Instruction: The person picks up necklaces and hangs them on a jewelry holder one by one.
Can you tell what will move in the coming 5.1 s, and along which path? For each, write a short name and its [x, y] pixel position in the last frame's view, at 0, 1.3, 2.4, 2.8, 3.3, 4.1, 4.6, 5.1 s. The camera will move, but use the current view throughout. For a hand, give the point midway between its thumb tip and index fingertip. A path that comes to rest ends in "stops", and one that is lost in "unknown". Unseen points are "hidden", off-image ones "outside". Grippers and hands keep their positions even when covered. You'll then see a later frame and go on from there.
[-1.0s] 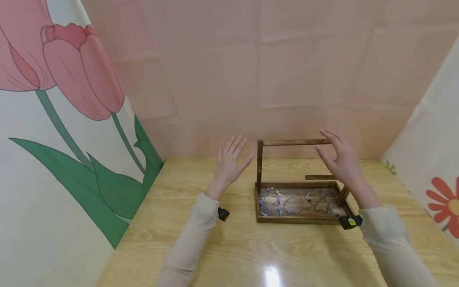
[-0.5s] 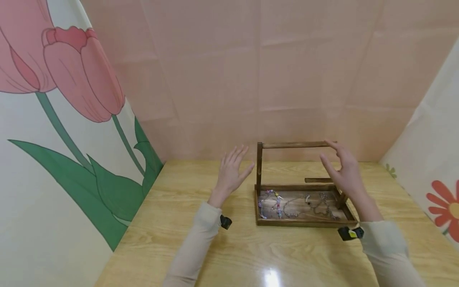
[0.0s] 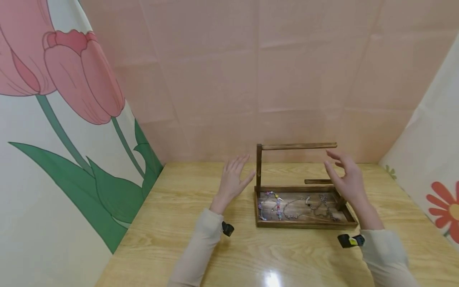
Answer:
left hand: [260, 163] [264, 178] [266, 190] [267, 195] [269, 201] unknown
right hand: [335, 157] [347, 175] [346, 188] [343, 194] [339, 197] [324, 213] [328, 216] [329, 216]

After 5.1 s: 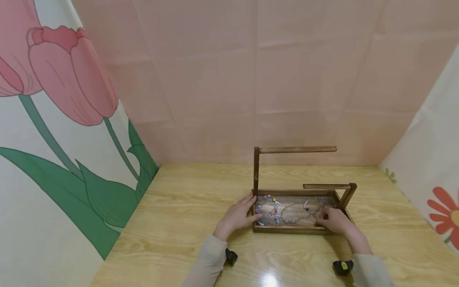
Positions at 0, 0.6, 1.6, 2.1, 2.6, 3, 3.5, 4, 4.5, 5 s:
gold chain necklace with pendant: [319, 213] [319, 213] [322, 214] [324, 213] [324, 211] [322, 211] [321, 211] [320, 212] [315, 209] [306, 205]
right hand: [328, 221] [330, 220] [332, 208] [333, 203] [334, 199] [333, 197] [328, 196] [327, 195] [322, 191] [312, 188]

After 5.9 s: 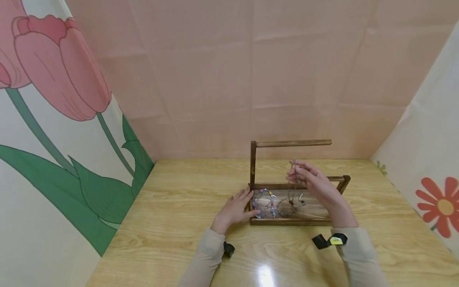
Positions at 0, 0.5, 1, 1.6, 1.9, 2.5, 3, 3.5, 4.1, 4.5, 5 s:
gold chain necklace with pendant: [293, 184] [292, 178] [293, 173] [297, 171] [305, 170] [315, 169] [322, 168] [327, 166] [326, 164] stops
right hand: [302, 166] [302, 160] [304, 154] [309, 153] [316, 152] [328, 150] [336, 148] [339, 146] [338, 142] [338, 140] [334, 140]

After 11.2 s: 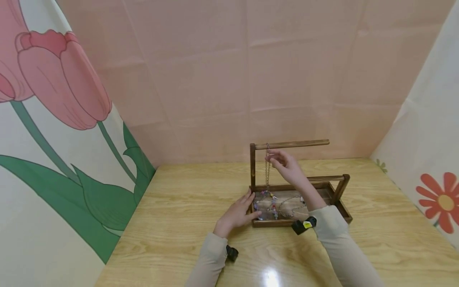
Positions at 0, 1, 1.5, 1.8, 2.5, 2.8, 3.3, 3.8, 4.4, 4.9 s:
right hand: [278, 156] [278, 163] [279, 173] [280, 176] [285, 182] [288, 183] [292, 186] [293, 188] [293, 198] unknown

